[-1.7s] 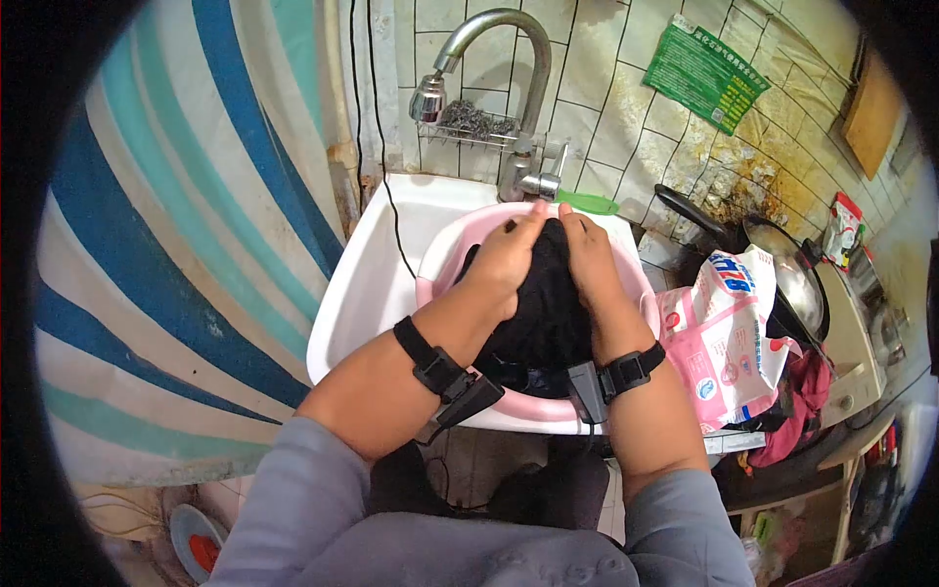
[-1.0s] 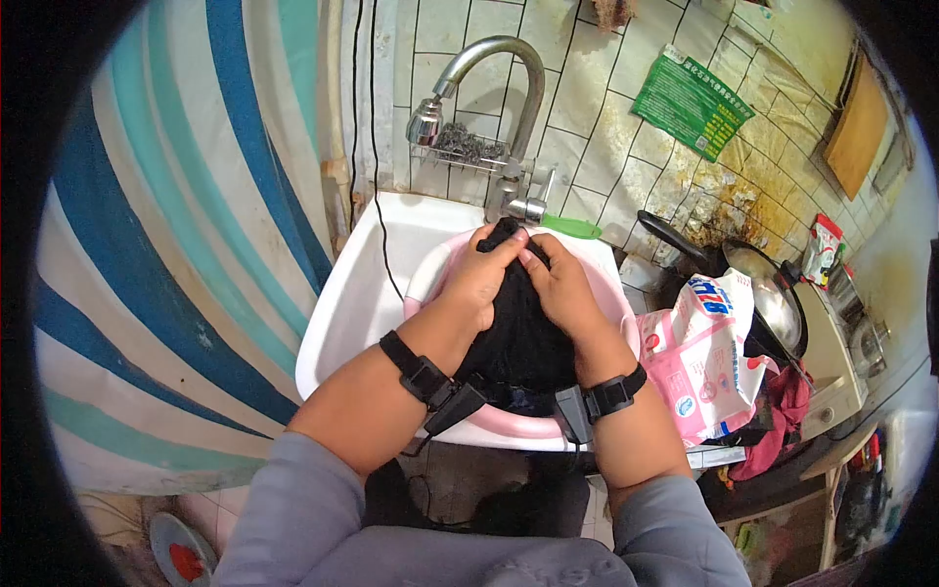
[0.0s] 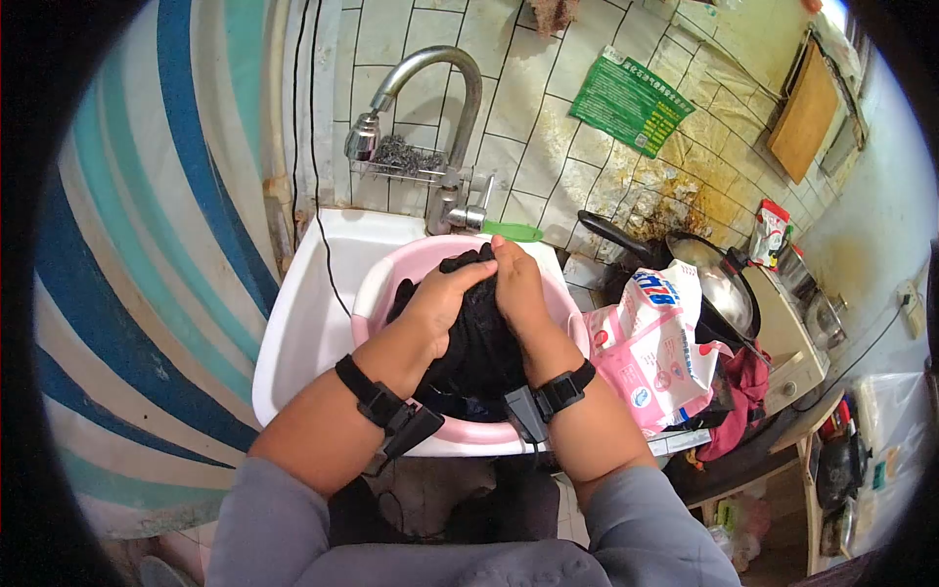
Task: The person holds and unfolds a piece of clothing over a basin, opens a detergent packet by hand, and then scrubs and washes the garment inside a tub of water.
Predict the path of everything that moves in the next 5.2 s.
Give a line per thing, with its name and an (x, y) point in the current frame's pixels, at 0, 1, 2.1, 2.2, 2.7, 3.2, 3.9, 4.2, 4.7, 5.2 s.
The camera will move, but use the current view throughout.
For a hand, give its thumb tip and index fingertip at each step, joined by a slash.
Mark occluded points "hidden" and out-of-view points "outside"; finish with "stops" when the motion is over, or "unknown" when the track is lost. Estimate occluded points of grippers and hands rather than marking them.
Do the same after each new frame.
black garment: (469, 340) (473, 346) (467, 353) (467, 351) (468, 354) (457, 366) (460, 359) (474, 351) (462, 364) (465, 359)
left hand: (490, 260)/(497, 265) (473, 267)/(479, 260) (453, 250)/(469, 260) (463, 251)/(475, 264) (463, 257)/(479, 266) (437, 241)/(460, 252) (441, 237)/(454, 249) (470, 253)/(483, 270) (446, 239)/(458, 255) (454, 244)/(474, 258)
right hand: (496, 234)/(487, 254) (489, 235)/(491, 249) (466, 249)/(472, 251) (476, 247)/(481, 250) (473, 244)/(481, 248) (442, 277)/(452, 275) (457, 269)/(466, 267) (485, 241)/(490, 250) (452, 274)/(457, 271) (459, 263)/(468, 269)

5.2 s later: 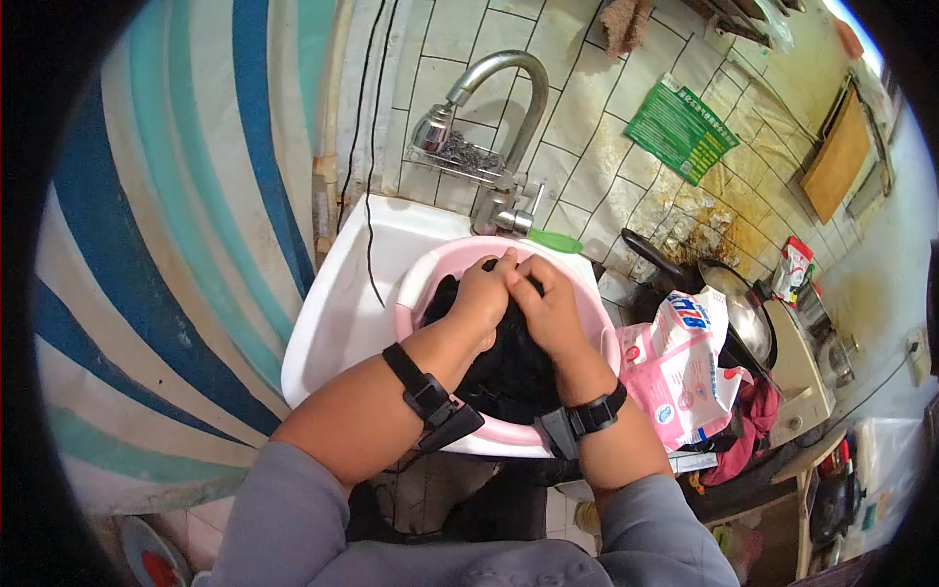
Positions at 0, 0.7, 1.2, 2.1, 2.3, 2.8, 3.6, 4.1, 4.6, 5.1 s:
black garment: (508, 360) (510, 356) (508, 358) (491, 354) (508, 348) (508, 351) (518, 332) (492, 350) (490, 350) (501, 334)
left hand: (510, 246)/(525, 262) (509, 250)/(517, 267) (504, 246)/(511, 268) (480, 230)/(480, 242) (507, 237)/(514, 255) (512, 251)/(521, 264) (516, 255)/(495, 239) (493, 308)/(499, 308) (502, 329)/(489, 319) (478, 279)/(470, 251)
right hand: (516, 265)/(522, 272) (522, 256)/(524, 265) (515, 260)/(519, 267) (490, 292)/(497, 265) (522, 253)/(527, 254) (524, 254)/(526, 262) (569, 240)/(572, 249) (510, 313)/(506, 302) (502, 323)/(505, 319) (524, 266)/(520, 250)

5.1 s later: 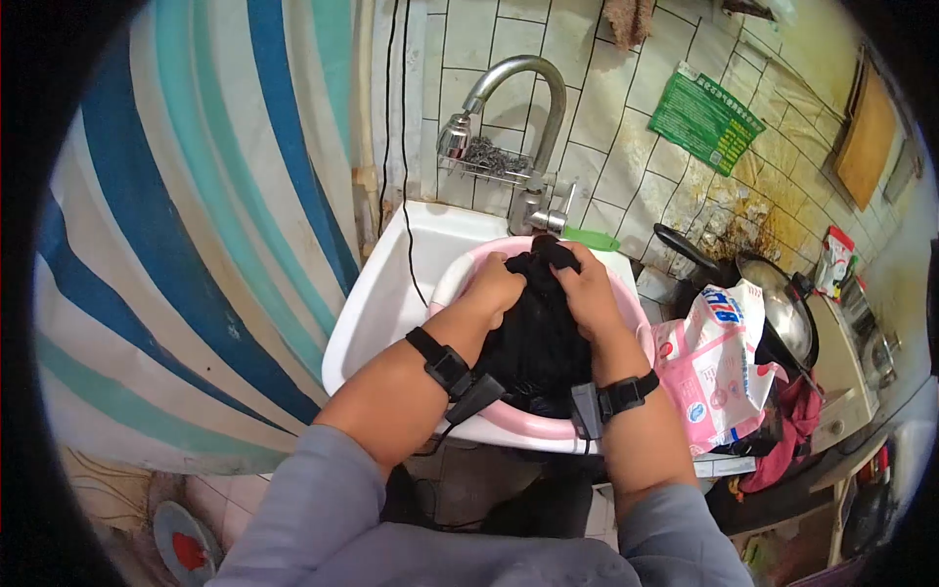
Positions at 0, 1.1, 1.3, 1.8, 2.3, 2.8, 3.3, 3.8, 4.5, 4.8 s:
black garment: (534, 330) (522, 352) stops
left hand: (512, 277)/(505, 250) (506, 237)/(537, 250) (522, 239)/(541, 254) (520, 240)/(532, 244) (530, 241)/(546, 253) (533, 245)/(547, 255) (529, 242)/(543, 252) (525, 240)/(543, 256) (528, 243)/(541, 253) (522, 237)/(539, 246)
right hand: (553, 263)/(549, 248) (495, 259)/(519, 263) (522, 242)/(537, 252) (530, 237)/(539, 250) (534, 242)/(541, 246) (548, 236)/(555, 247) (544, 242)/(548, 249) (537, 240)/(542, 250) (544, 240)/(551, 248) (529, 247)/(537, 249)

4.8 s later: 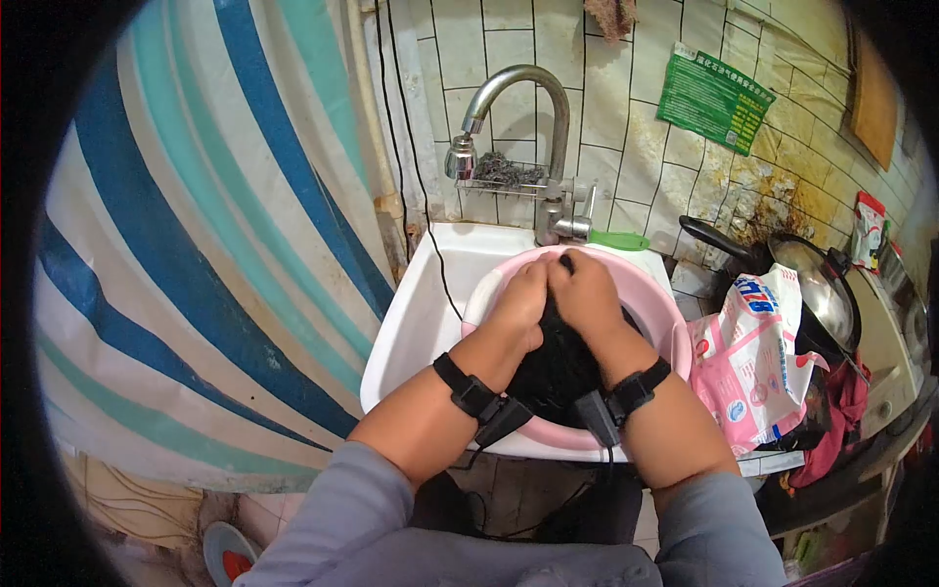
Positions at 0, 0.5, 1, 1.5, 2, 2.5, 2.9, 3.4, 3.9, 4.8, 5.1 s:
black garment: (558, 361) (560, 361) (560, 360) (560, 355) (563, 347) (573, 334) (559, 341) (563, 352) (573, 339) (563, 330) (557, 331)
left hand: (542, 249)/(562, 255) (541, 250)/(560, 258) (543, 253)/(559, 259) (540, 248)/(555, 252) (512, 241)/(535, 250) (574, 270)/(578, 282) (528, 235)/(556, 247) (537, 243)/(560, 264) (584, 291)/(586, 275) (542, 269)/(538, 243) (519, 256)/(506, 235)
right hand: (549, 258)/(560, 259) (549, 256)/(558, 259) (557, 249)/(563, 254) (553, 253)/(560, 259) (536, 268)/(545, 244) (606, 224)/(602, 226) (559, 245)/(558, 235) (553, 250)/(561, 254) (590, 229)/(595, 243) (590, 245)/(592, 230) (585, 279)/(596, 264)

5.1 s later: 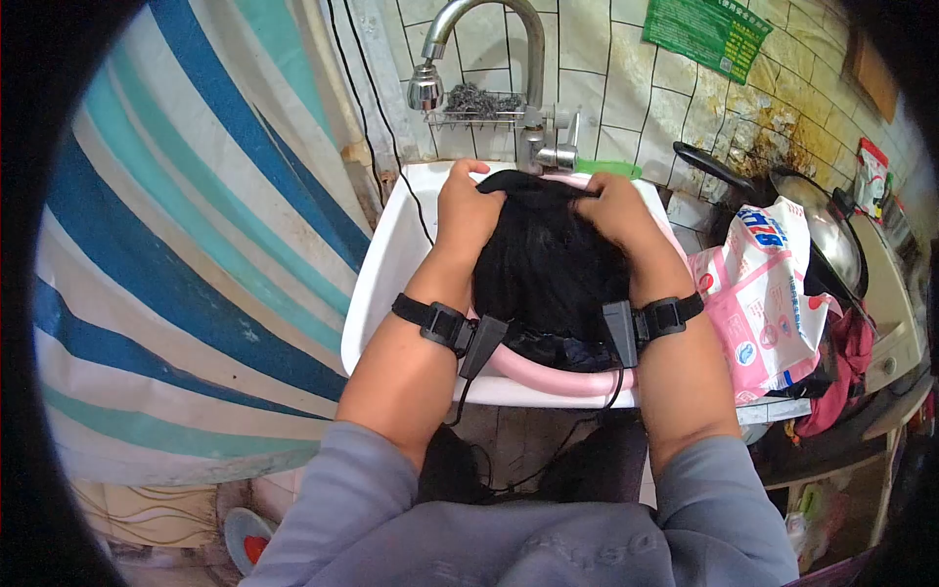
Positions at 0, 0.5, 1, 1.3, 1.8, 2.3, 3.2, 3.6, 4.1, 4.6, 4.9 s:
black garment: (546, 267) (552, 269) (559, 271) (545, 271) (552, 316) (564, 279) (554, 256) (540, 281) (542, 292) (553, 271) (545, 278)
left hand: (498, 188)/(482, 167) (512, 178)/(527, 176) (557, 173)/(555, 162) (518, 170)/(524, 174) (546, 266)/(536, 269) (540, 252)/(539, 266) (525, 177)/(543, 180) (495, 152)/(534, 166) (513, 173)/(545, 182) (538, 172)/(534, 168) (520, 169)/(512, 167)
right hand: (573, 210)/(585, 194) (557, 206)/(553, 172) (583, 184)/(582, 161) (563, 196)/(552, 170) (564, 308)/(537, 303) (563, 340)/(540, 344) (576, 151)/(570, 146) (505, 180)/(520, 179) (503, 188)/(516, 192) (553, 165)/(559, 173) (531, 213)/(543, 181)

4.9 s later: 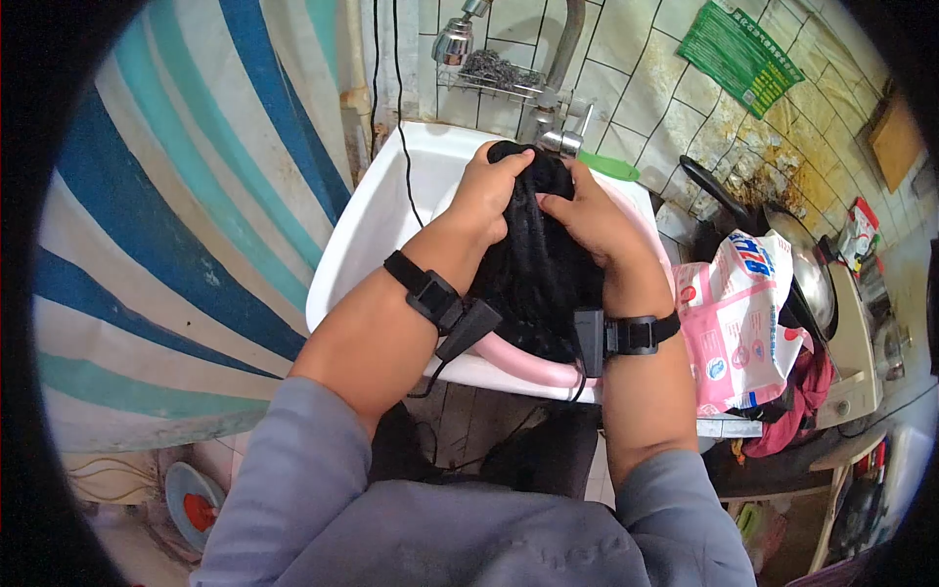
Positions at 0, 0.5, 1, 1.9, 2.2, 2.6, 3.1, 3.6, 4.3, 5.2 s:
black garment: (534, 261) (533, 267) (544, 269) (548, 290) (557, 282) (554, 283) (545, 288) (548, 277) (550, 281) (577, 263)
left hand: (532, 147)/(521, 143) (533, 144)/(534, 151) (536, 151)/(544, 157) (538, 162)/(555, 173) (563, 170)/(571, 182) (561, 165)/(572, 180) (542, 160)/(558, 172) (554, 175)/(572, 185) (551, 168)/(568, 181) (581, 208)/(565, 221)
right hand: (533, 192)/(549, 163) (528, 197)/(547, 162) (534, 234)/(561, 171) (537, 197)/(539, 201) (586, 178)/(580, 183) (585, 177)/(583, 183) (557, 191)/(557, 193) (563, 185)/(561, 188) (562, 174)/(564, 187) (655, 166)/(651, 164)

